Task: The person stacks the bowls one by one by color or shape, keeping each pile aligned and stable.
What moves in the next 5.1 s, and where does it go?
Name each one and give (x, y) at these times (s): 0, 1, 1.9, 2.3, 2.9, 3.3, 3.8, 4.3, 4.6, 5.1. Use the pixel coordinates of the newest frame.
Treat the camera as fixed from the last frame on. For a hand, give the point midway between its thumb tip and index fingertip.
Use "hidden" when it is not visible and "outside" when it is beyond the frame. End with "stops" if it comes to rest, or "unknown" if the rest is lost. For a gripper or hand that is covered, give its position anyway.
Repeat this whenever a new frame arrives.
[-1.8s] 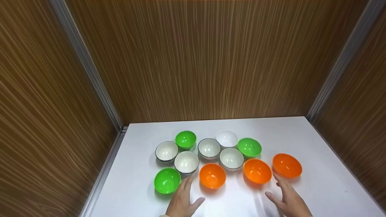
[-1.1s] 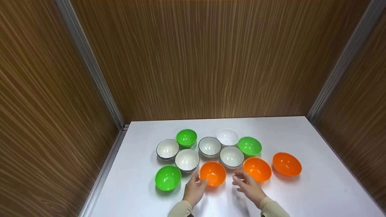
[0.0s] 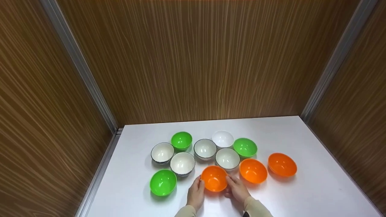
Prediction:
orange plastic bowl: (214, 179) (220, 185) (221, 185) (220, 185) (222, 190) stops
left hand: (205, 175) (212, 181) (212, 181) (212, 181) (210, 183) (210, 187) (216, 189) (219, 189) (218, 188) (215, 185)
right hand: (228, 174) (235, 182) (235, 184) (234, 183) (249, 185) (267, 179) (269, 177) (268, 175) (268, 176) (265, 170)

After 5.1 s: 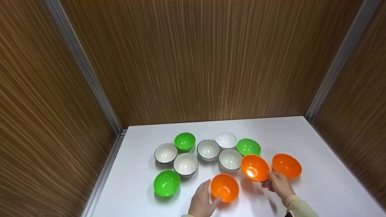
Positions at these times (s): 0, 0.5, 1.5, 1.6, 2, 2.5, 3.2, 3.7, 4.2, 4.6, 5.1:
orange plastic bowl: (255, 168) (240, 172) (227, 181) (225, 180) (225, 184) (225, 186) stops
left hand: (219, 186) (221, 178) (223, 181) (222, 181) (222, 183) (222, 186) stops
right hand: (269, 171) (254, 172) (241, 176) (240, 178) (237, 183) (236, 187) stops

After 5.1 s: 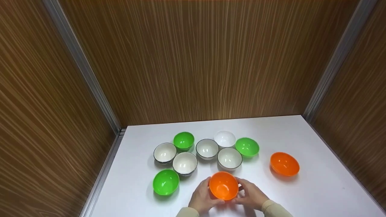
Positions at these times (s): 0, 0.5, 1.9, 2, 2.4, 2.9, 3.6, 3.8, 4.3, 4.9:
orange plastic bowl: (224, 186) (232, 185) stops
orange plastic bowl: (285, 165) (285, 165) (285, 165) (285, 165) (282, 166) (269, 171) (259, 176) (260, 176) (260, 177) (256, 172)
left hand: (221, 186) (220, 183) (237, 190) (237, 190) (239, 190) (239, 188) (248, 179) (252, 175) (255, 175) (251, 173)
right hand: (235, 187) (252, 178) (301, 167) (300, 168) (297, 170) (283, 172) (273, 172) (274, 171) (273, 171) (267, 164)

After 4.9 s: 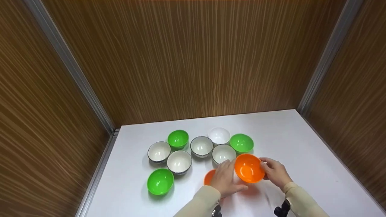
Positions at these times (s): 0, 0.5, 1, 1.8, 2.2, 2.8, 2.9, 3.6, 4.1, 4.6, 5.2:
orange plastic bowl: (250, 169) (237, 170) (226, 173) (220, 179) (219, 180) stops
left hand: (245, 170) (233, 169) (223, 172) (216, 178) (216, 180) (215, 180) (215, 180) (215, 181) (215, 181) (213, 180) (192, 170)
right hand: (261, 160) (248, 159) (238, 163) (232, 170) (232, 172) (231, 172) (231, 172) (231, 173) (231, 174) (232, 172) (238, 169)

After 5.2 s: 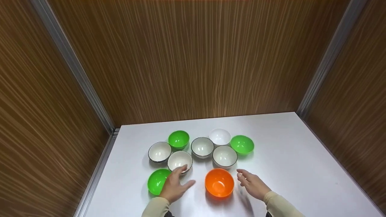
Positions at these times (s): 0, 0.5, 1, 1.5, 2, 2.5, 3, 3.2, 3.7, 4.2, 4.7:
green plastic bowl: (160, 181) (160, 181) (161, 182) (166, 186) (173, 189) (175, 190) (175, 190) (175, 190) (176, 185) (184, 176) (195, 171)
left hand: (194, 170) (159, 168) (155, 176) (159, 180) (167, 182) (171, 181) (174, 190) (174, 190) (175, 185) (182, 176) (193, 172)
right hand: (239, 170) (244, 170) (245, 169) (228, 164) (194, 182) (189, 181) (190, 185) (191, 185) (191, 181) (197, 170) (209, 169)

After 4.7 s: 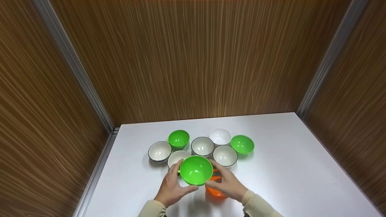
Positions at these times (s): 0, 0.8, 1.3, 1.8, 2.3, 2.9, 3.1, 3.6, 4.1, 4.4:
green plastic bowl: (196, 171) (217, 172) (220, 174) (220, 178) stops
left hand: (193, 171) (213, 171) (216, 173) (216, 178) stops
right hand: (210, 168) (229, 171) (232, 173) (232, 176) stops

